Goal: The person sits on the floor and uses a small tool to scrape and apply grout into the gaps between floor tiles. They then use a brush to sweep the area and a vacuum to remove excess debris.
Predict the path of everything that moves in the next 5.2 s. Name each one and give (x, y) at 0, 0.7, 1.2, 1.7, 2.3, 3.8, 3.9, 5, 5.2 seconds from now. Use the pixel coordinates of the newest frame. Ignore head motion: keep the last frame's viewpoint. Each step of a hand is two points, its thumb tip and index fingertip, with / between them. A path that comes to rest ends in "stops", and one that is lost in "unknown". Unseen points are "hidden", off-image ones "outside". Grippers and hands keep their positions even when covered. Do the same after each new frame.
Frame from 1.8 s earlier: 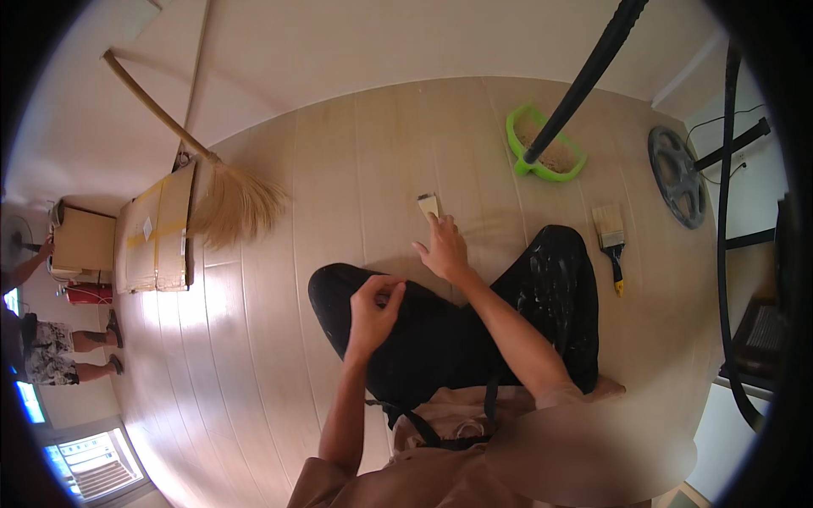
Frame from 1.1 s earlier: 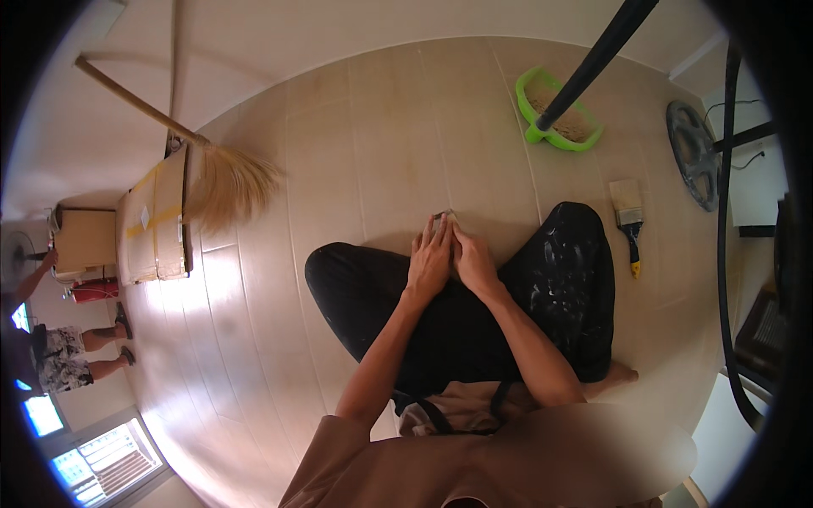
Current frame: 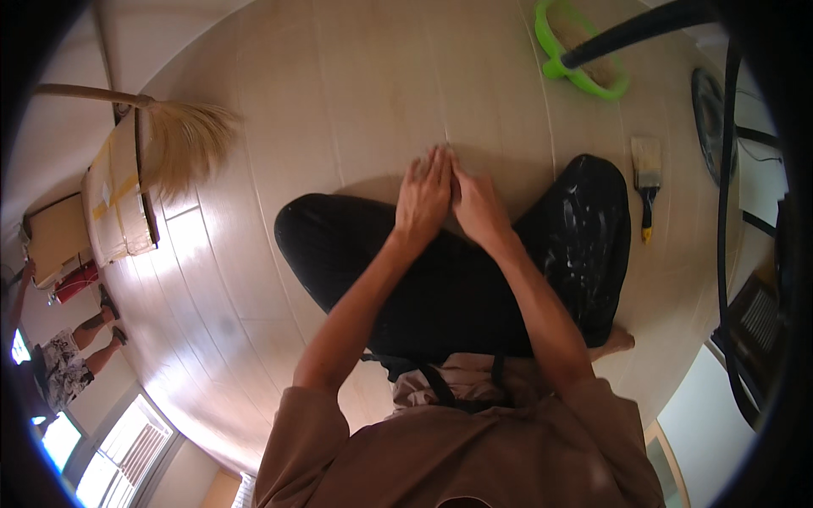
small putty scraper: (452, 163) (442, 107) (450, 145) (444, 123) (441, 94) (462, 145) (460, 130) (446, 146) (441, 107)
left hand: (443, 186)/(447, 152) (438, 128)/(436, 96) (445, 173)/(444, 137) (443, 148)/(438, 115) (440, 119)/(436, 83) (459, 178)/(456, 135) (457, 169)/(454, 127) (430, 160)/(439, 141) (422, 125)/(437, 106)
right hand: (454, 187)/(455, 163) (446, 132)/(444, 102) (452, 172)/(451, 141) (449, 149)/(447, 118) (445, 114)/(443, 89) (450, 154)/(458, 126) (449, 151)/(456, 124) (447, 159)/(449, 142) (441, 125)/(444, 111)

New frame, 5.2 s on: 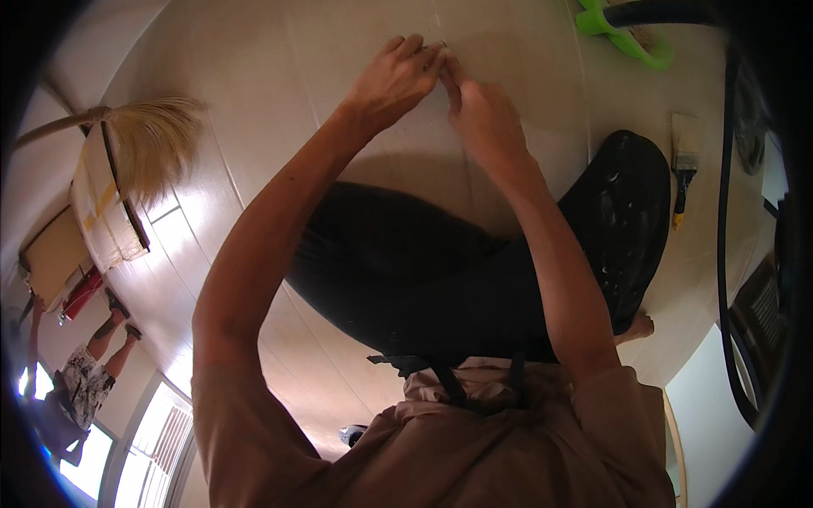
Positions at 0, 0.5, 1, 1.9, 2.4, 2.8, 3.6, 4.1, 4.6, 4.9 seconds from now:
small putty scraper: (446, 62) (437, 42) (431, 12) outside outside (513, 115) (444, 96) outside (428, 28) outside
left hand: (423, 86)/(440, 61) (411, 51)/(429, 30) (407, 11)/outside outside outside (348, 172)/(343, 150) (244, 203)/(231, 202) (266, 209)/(238, 208) stops
right hand: (448, 86)/(450, 66) (441, 60)/(442, 45) (429, 20)/(430, 9) outside outside (514, 132)/(519, 98) (451, 111)/(451, 88) outside (440, 39)/(443, 25) (431, 8)/outside

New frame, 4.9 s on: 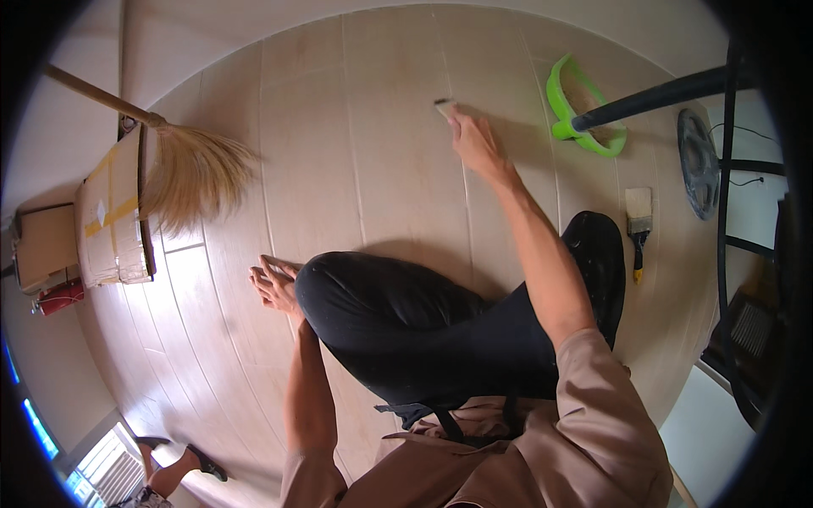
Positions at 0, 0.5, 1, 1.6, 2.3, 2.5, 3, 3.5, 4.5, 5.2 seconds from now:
small putty scraper: (447, 110) (448, 32) (446, 111) (437, 49) (446, 106) (445, 98) (439, 44) (435, 31) (434, 33) (441, 31)
left hand: (285, 267)/(258, 258) (291, 271)/(264, 261) (285, 266)/(259, 257) (285, 277)/(259, 268) (287, 265)/(258, 256) (287, 268)/(259, 259) (285, 280)/(259, 268) (288, 281)/(261, 267) stops
right hand: (453, 121)/(454, 112) (451, 36)/(455, 38) (454, 120)/(453, 114) (445, 58)/(446, 57) (452, 110)/(454, 109) (452, 101)/(455, 100) (445, 48)/(451, 51) (436, 33)/(442, 35) (438, 35)/(442, 38) (433, 17)/(437, 16)

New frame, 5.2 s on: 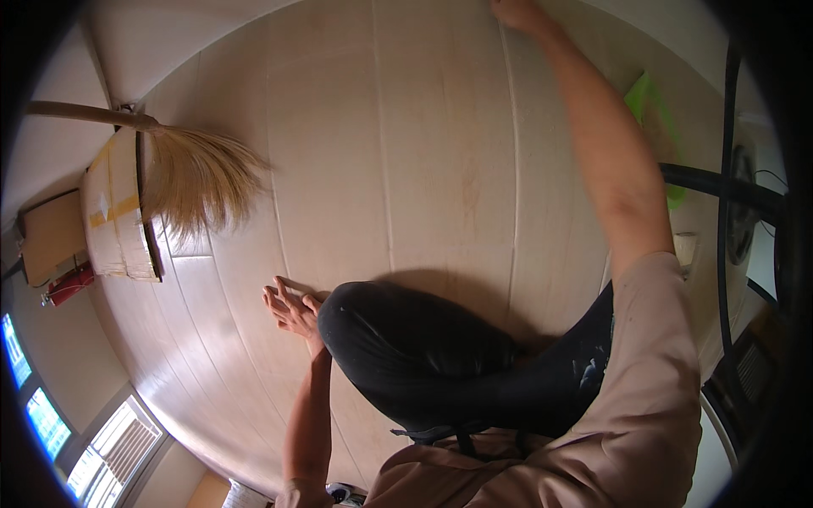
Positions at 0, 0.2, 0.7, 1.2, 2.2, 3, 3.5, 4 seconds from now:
small putty scraper: (496, 12) (497, 12) (494, 99) (479, 5) (496, 74) outside (497, 78) (509, 136)
left hand: (306, 295)/(274, 278) (309, 289)/(277, 273) (303, 273)/(272, 260) (308, 292)/(276, 276) (306, 278)/(274, 263) (308, 293)/(275, 277) (307, 278)/(275, 264) (306, 274)/(275, 261)
right hand: outside (494, 15)/(495, 14) (502, 101)/(504, 98) (484, 7)/(487, 10) (502, 77)/(502, 77) outside (502, 83)/(502, 82) (515, 146)/(516, 126)

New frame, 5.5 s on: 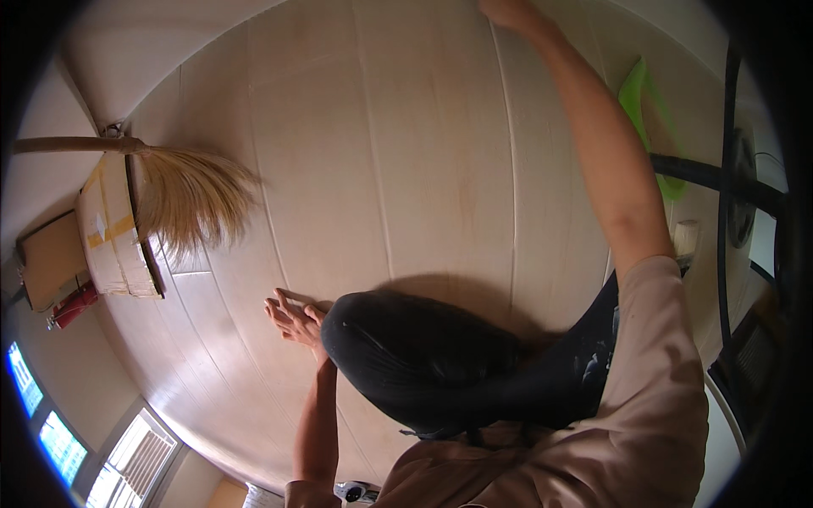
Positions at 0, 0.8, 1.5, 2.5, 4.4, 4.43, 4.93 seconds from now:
small putty scraper: hidden (507, 133) (510, 266) (503, 126) (505, 257) (508, 247) (489, 54)
left hand: (307, 305)/(276, 292) (304, 289)/(274, 277) (302, 277)/(271, 268) (303, 291)/(271, 279) (301, 279)/(270, 271) (301, 280)/(270, 272) (306, 288)/(272, 277)
right hand: outside (503, 129)/(502, 119) (509, 261)/(514, 233) (501, 122)/(503, 103) (504, 246)/(509, 218) (504, 239)/(509, 210) (485, 53)/(491, 55)

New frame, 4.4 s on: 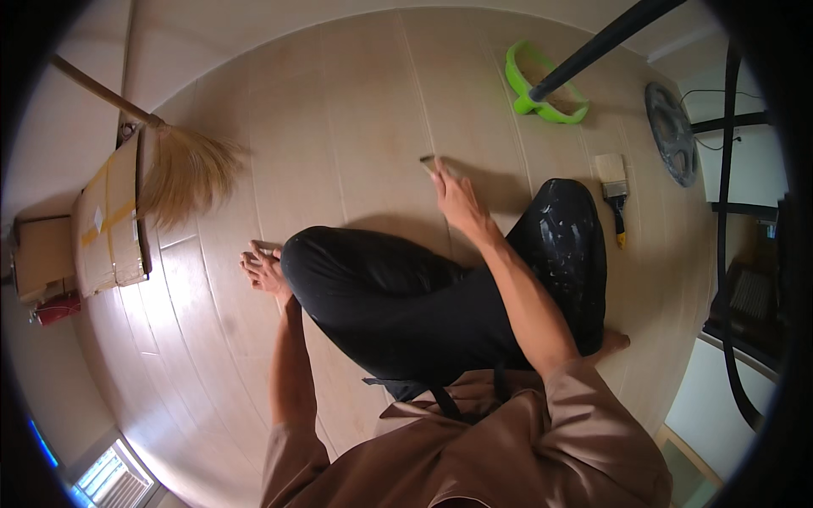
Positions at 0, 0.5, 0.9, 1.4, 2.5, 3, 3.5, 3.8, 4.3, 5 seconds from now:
small putty scraper: (431, 166) (404, 51) (391, 12) (404, 7) (618, 267) (618, 267) (618, 267) hidden hidden hidden
paintbrush with black and yellow handle: (615, 194) (615, 194) (615, 194) (615, 194) (615, 194) (620, 178) (588, 163) (477, 26) outside outside
left hand: (275, 252)/(249, 243) (279, 258)/(251, 246) (280, 270)/(250, 256) (287, 257)/(256, 243) (266, 258)/(251, 253) (272, 255)/(255, 250) (277, 254)/(257, 250) (278, 263)/(257, 258) (279, 274)/(258, 265) (278, 273)/(257, 263)
right hand: (435, 176)/(439, 160) (409, 57)/(417, 61) (394, 19)/(404, 22) (406, 11)/(414, 17) (610, 239)/(624, 227) (636, 192)/(644, 183) (589, 152)/(593, 146) (483, 21)/(488, 20) outside outside

